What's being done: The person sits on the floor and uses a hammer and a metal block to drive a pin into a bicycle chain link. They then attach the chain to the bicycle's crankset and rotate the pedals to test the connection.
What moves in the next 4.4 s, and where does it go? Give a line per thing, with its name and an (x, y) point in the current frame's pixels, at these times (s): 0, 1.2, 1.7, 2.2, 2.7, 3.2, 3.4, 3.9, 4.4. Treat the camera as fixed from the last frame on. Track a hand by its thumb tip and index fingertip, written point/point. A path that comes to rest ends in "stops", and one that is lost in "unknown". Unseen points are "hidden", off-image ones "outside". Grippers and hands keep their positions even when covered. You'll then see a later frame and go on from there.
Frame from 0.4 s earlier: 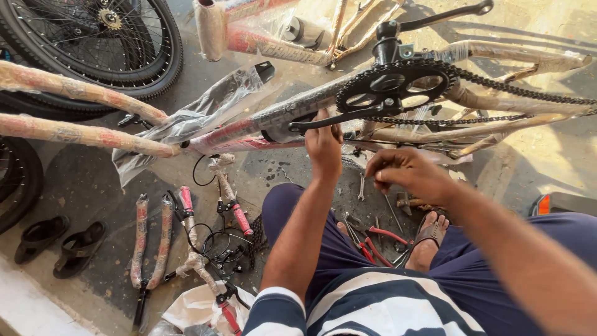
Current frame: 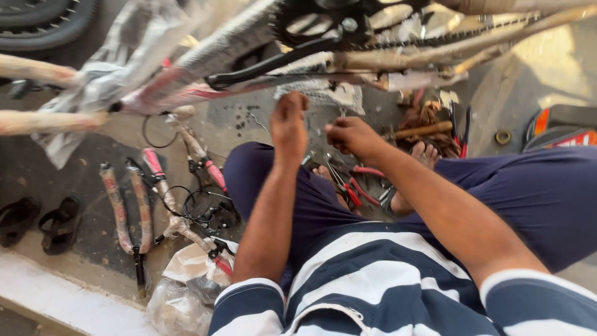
black chain guard with orange graphics: (571, 141) (571, 141) (539, 159) (523, 149) (593, 59) (201, 54) (207, 57) (286, 57) (330, 59)
left hand: (294, 95)/(306, 104) (325, 94)/(322, 100) (354, 131)/(343, 128) (361, 141)/(350, 135) (352, 129)/(342, 118) (154, 121)/(141, 97) (184, 94)/(171, 79) (252, 106)/(227, 83) (275, 108)/(246, 81)
right hand: (331, 130)/(333, 136) (520, 94)/(521, 88) (501, 206)/(513, 203) (475, 202)/(497, 197) (501, 134)/(527, 131) (334, 104)/(322, 73) (331, 99)/(315, 65) (387, 110)/(389, 84) (415, 104)/(427, 84)

